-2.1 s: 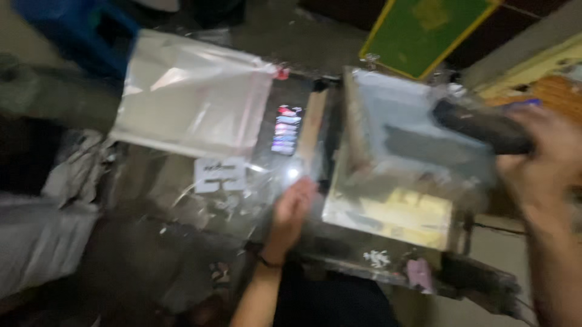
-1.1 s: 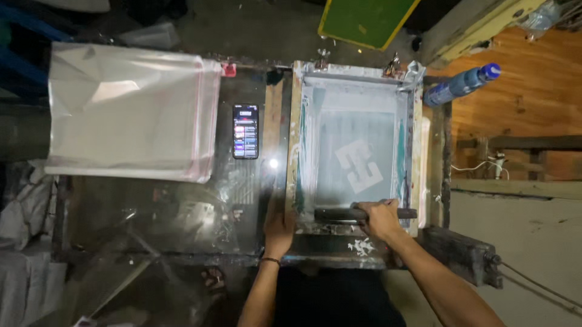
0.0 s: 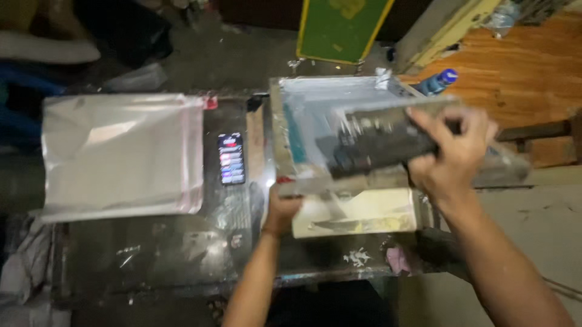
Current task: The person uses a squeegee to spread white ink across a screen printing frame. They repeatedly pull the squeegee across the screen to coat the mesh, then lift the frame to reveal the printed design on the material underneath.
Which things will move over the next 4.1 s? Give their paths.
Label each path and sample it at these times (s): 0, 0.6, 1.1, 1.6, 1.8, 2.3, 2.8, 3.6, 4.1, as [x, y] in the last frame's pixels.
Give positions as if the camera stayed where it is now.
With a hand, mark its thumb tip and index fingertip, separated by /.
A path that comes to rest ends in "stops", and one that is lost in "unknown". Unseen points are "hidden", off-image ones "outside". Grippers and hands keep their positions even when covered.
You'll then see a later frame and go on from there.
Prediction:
black squeegee: [400, 138] outside outside [456, 5] [440, 4] [431, 10] [403, 106] [328, 103] [341, 155]
wooden screen printing frame: [373, 136] [403, 68] [411, 70] [419, 71] [405, 76] [399, 78] [367, 140] [341, 161] [341, 161]
clear plastic bag: [355, 213] [356, 172] [214, 243] [177, 243] stops
left hand: [310, 198]/[294, 181] [335, 167]/[341, 155] [148, 285]/[146, 274] [270, 251]/[271, 245] [326, 239]/[321, 215] [320, 233]/[320, 214] [276, 218]/[290, 205] [284, 231]/[280, 247] [280, 233]/[282, 241]
right hand: [410, 143]/[420, 117] [469, 6]/outside unknown

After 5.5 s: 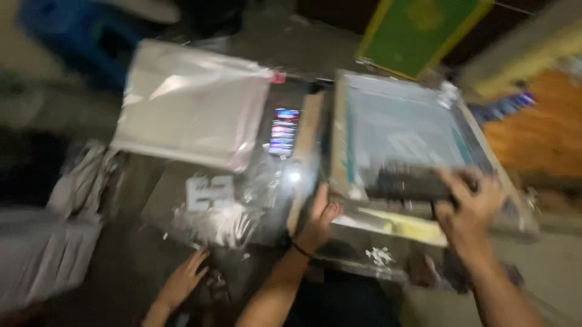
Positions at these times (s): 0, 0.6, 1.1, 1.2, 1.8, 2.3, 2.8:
black squeegee: [427, 183] outside [521, 44] [516, 52] [424, 136] [388, 177] [387, 200]
wooden screen printing frame: [414, 150] [502, 60] [481, 95] [477, 102] [395, 152] stops
clear plastic bag: [391, 224] [397, 183] [293, 189] [264, 189] [248, 165] [248, 165] hidden
left hand: [334, 211]/[327, 190] [354, 148]/[363, 138] [240, 191]/[238, 187] [210, 206]/[207, 199] [323, 210]/[317, 223] [317, 211]/[322, 216] [316, 211]/[317, 215]
right hand: [443, 202]/[443, 177] [560, 34]/outside unknown

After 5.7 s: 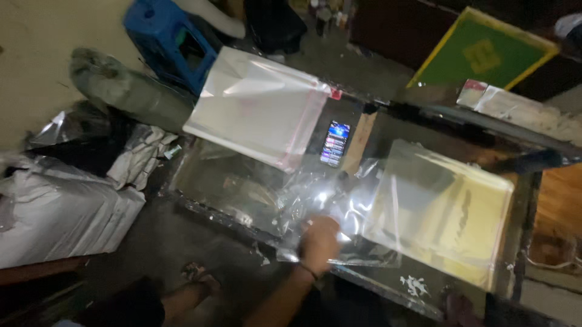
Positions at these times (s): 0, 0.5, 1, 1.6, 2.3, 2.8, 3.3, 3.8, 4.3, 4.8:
black squeegee: hidden hidden outside outside outside [554, 145] [465, 150] [438, 183] [422, 240] [441, 191]
wooden screen printing frame: hidden hidden [514, 133] [553, 125] [542, 120] [514, 158] [431, 189] stops
clear plastic bag: [336, 213] [295, 203] [250, 188] stops
left hand: [337, 246]/[340, 237] [242, 179]/[232, 175] [287, 188]/[282, 189] [469, 247]/[474, 233] [488, 253]/[494, 240] [393, 197]/[402, 193] [354, 228]/[353, 241] [351, 230]/[352, 236] [354, 222]/[349, 229] [345, 229]/[350, 228]

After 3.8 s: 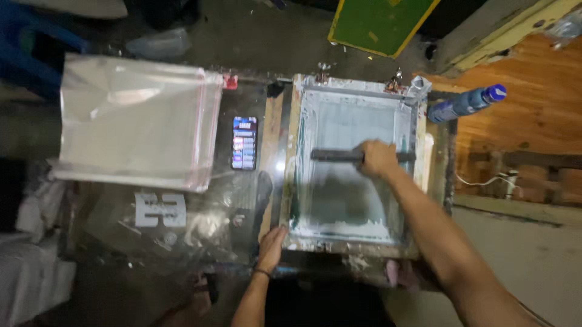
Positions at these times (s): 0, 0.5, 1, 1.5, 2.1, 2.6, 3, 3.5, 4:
black squeegee: [363, 156] [359, 218] [366, 166] [411, 192] [521, 0] [472, 84] [439, 140] [370, 123] [355, 225]
wooden screen printing frame: [356, 168] [356, 168] [356, 168] [376, 161] [424, 71] [440, 88] [380, 140] [354, 162] [354, 162]
clear plastic bag: [364, 194] [364, 194] [364, 194] [364, 194] [368, 177] [235, 211] [174, 216] [174, 216] hidden
left hand: [286, 231]/[291, 235] [283, 228]/[282, 234] [281, 230]/[288, 225] [310, 218]/[310, 194] [335, 165]/[347, 151] [171, 238]/[169, 229] [237, 234]/[245, 225] [283, 228]/[287, 239] [277, 229]/[280, 222]
right hand: [359, 168]/[358, 159] [359, 228]/[354, 209] [365, 178]/[361, 169] [416, 199]/[433, 176] outside/[581, 32] [524, 48]/[567, 37] [456, 174]/[448, 130] [363, 135]/[361, 129] [352, 238]/[347, 224]

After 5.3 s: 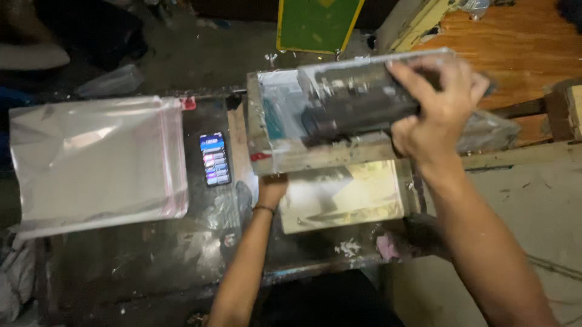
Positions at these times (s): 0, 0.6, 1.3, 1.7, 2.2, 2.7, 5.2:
black squeegee: [387, 98] outside [386, 89] [347, 135] [332, 154] [336, 204] hidden
wooden screen printing frame: [359, 123] [352, 57] [338, 117] [319, 156] [319, 156] [319, 156] hidden
clear plastic bag: [341, 195] [339, 156] [145, 266] [156, 245] stops
clear plastic bag: hidden hidden [323, 207] hidden hidden hidden [113, 173]
left hand: [292, 175]/[287, 174] [302, 161]/[302, 148] [117, 284]/[115, 280] [268, 231]/[265, 236] [272, 234]/[275, 247] [271, 229]/[270, 242] outside
right hand: [386, 95]/[397, 68] outside [413, 117]/[395, 76] [360, 148]/[343, 130] [330, 163]/[325, 158] [340, 210]/[333, 202] unknown

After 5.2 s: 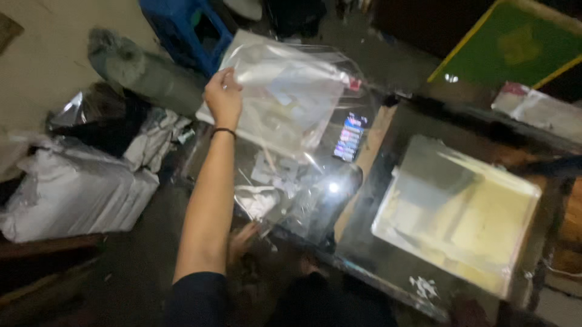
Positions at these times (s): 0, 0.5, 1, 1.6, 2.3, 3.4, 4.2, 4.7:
black squeegee: hidden hidden hidden [476, 179] [432, 252] [502, 237] outside hidden
wooden screen printing frame: hidden hidden [518, 162] [445, 192] [445, 192] [492, 184] outside [544, 136]
clear plastic bag: [291, 114] [254, 96] [252, 108] [262, 106] hidden hidden hidden hidden
clear plastic bag: [457, 213] [457, 213] [457, 213] [457, 213] [457, 213] [457, 213] [461, 209] [307, 187]
left hand: [231, 77]/[235, 71] [199, 77]/[198, 70] [201, 119]/[184, 122] [363, 226]/[354, 239] [369, 214]/[367, 215] [380, 229]/[378, 206] [434, 189]/[439, 191] [254, 196]/[256, 189]

